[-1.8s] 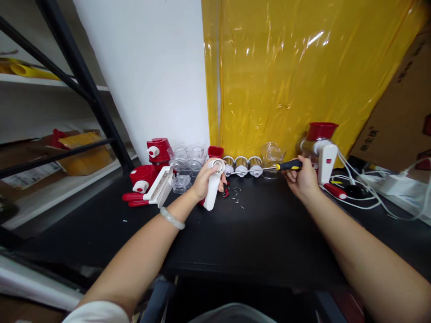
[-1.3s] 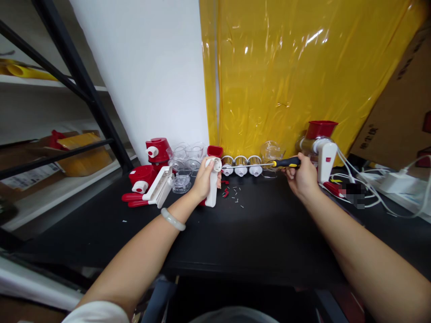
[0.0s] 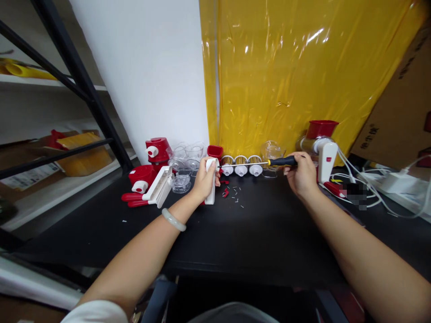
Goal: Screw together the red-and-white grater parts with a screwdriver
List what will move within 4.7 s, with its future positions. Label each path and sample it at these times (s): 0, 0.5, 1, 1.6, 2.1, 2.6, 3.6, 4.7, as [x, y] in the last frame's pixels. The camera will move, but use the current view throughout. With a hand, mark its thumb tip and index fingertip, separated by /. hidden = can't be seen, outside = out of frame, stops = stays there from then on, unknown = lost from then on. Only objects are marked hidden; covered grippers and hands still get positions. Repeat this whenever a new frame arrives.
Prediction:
left hand: [216, 161]/[215, 162] [219, 166]/[217, 165] [220, 169]/[218, 165] [217, 165]/[216, 163] [222, 169]/[219, 168] [221, 169]/[218, 167] [223, 170]/[219, 165] [224, 170]/[221, 169]
right hand: [293, 152]/[294, 157] [285, 156]/[286, 162] [282, 158]/[286, 169] [288, 161]/[284, 163] [286, 164]/[286, 163] [284, 166]/[281, 165] [284, 160]/[284, 169] [289, 162]/[286, 162]

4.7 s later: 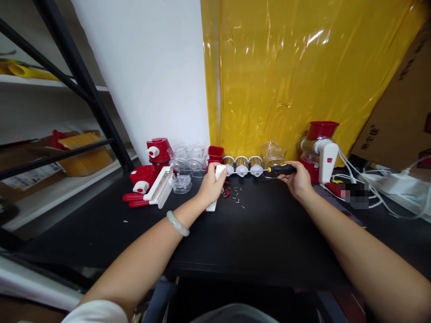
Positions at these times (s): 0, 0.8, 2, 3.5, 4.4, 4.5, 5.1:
white crank handle with red grip: [216, 184] [215, 181] [213, 187] [216, 175] stops
right hand: [290, 163]/[287, 163] [285, 158]/[285, 164] [288, 166]/[284, 164] [283, 164]/[279, 169] [288, 166]/[282, 165] stops

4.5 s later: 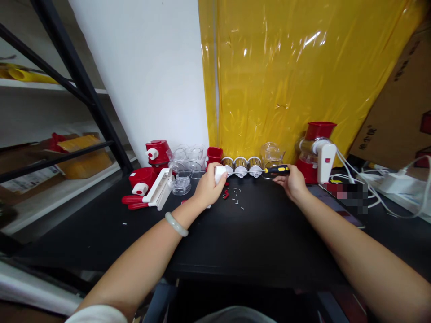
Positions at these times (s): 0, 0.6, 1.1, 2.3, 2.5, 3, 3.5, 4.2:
white crank handle with red grip: [218, 177] [217, 176] [217, 176] [212, 183] [213, 183] [214, 177] [216, 175] [212, 192]
left hand: [225, 174]/[221, 168] [224, 173]/[220, 166] [224, 174]/[220, 166] [221, 169]/[217, 167] [221, 169]/[217, 167] [221, 171]/[218, 166] [223, 173]/[219, 164] [219, 167]/[218, 172]
right hand: [286, 167]/[280, 166] [286, 164]/[282, 166] [286, 163]/[282, 168] [285, 164]/[281, 164] [284, 163]/[282, 164] [285, 161]/[281, 166] stops

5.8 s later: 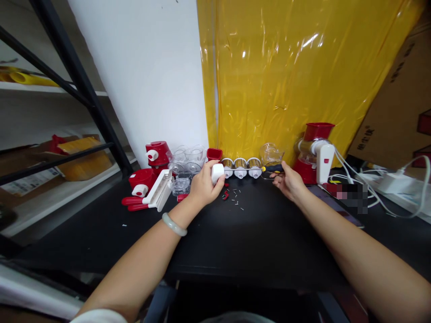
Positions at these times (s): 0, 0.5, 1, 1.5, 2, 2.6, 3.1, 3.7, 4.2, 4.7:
white crank handle with red grip: [216, 174] [217, 175] [218, 177] [210, 172] [208, 191] [210, 189] [212, 186] [211, 189] [216, 197] [220, 199]
black and yellow screwdriver: [263, 169] [264, 170] [265, 171] [259, 169] [263, 169] [265, 169] [270, 168] [279, 168] [283, 178] [280, 179]
left hand: [222, 177]/[217, 162] [223, 179]/[218, 163] [224, 183]/[220, 166] [217, 169]/[213, 163] [219, 167]/[216, 170] [216, 168]/[217, 169] [214, 166]/[219, 166] [215, 164]/[229, 169] [238, 184]/[232, 181] [235, 195]/[239, 181]
right hand: [282, 162]/[276, 168] [282, 161]/[276, 171] [281, 159]/[281, 174] [279, 161]/[276, 166] [284, 156]/[284, 167] [286, 156]/[287, 167] [294, 152]/[291, 163] [304, 149]/[302, 161] [299, 153]/[301, 162] [296, 154]/[298, 164]

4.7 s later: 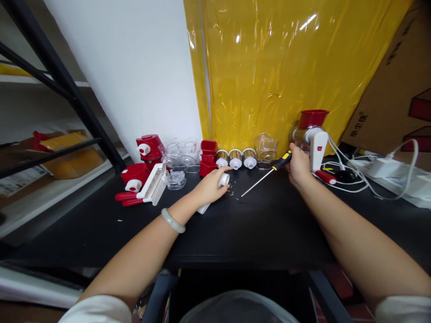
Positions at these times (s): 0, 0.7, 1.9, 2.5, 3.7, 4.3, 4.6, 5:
white crank handle with red grip: [214, 190] [216, 190] [216, 187] [212, 176] stops
black and yellow screwdriver: [274, 169] [274, 166] [279, 162] [273, 159] [268, 162] stops
left hand: [229, 186]/[233, 172] [237, 201]/[235, 193] [237, 186]/[234, 188] [222, 185]/[217, 185] stops
right hand: [290, 143]/[291, 153] [293, 143]/[294, 153] [306, 139]/[302, 150] [303, 137]/[298, 148] [297, 138]/[291, 151] [298, 139]/[292, 150] [297, 138]/[290, 149] [297, 139]/[292, 144]

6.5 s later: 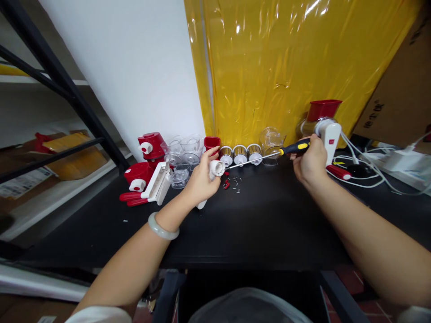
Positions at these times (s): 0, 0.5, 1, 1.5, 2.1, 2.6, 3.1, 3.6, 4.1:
white crank handle with red grip: [212, 175] [211, 180] [213, 176] [209, 178] [209, 177] [212, 173] [212, 170] [213, 167] [211, 166]
black and yellow screwdriver: [281, 152] [283, 151] [287, 151] [283, 153] [280, 154] [281, 153] [279, 153] [275, 154] [272, 154]
left hand: [219, 176]/[219, 149] [226, 174]/[220, 160] [225, 176]/[219, 164] [233, 182]/[212, 167] [232, 182]/[211, 165] [233, 181]/[216, 160] [229, 175]/[216, 157] [227, 173]/[217, 155] [225, 171]/[215, 153]
right hand: [315, 132]/[307, 141] [318, 131]/[312, 141] [321, 130]/[312, 140] [317, 131]/[308, 141] [316, 130]/[306, 142] [316, 131]/[308, 143] [313, 132]/[307, 143] [305, 133]/[300, 142] [301, 137]/[294, 142]

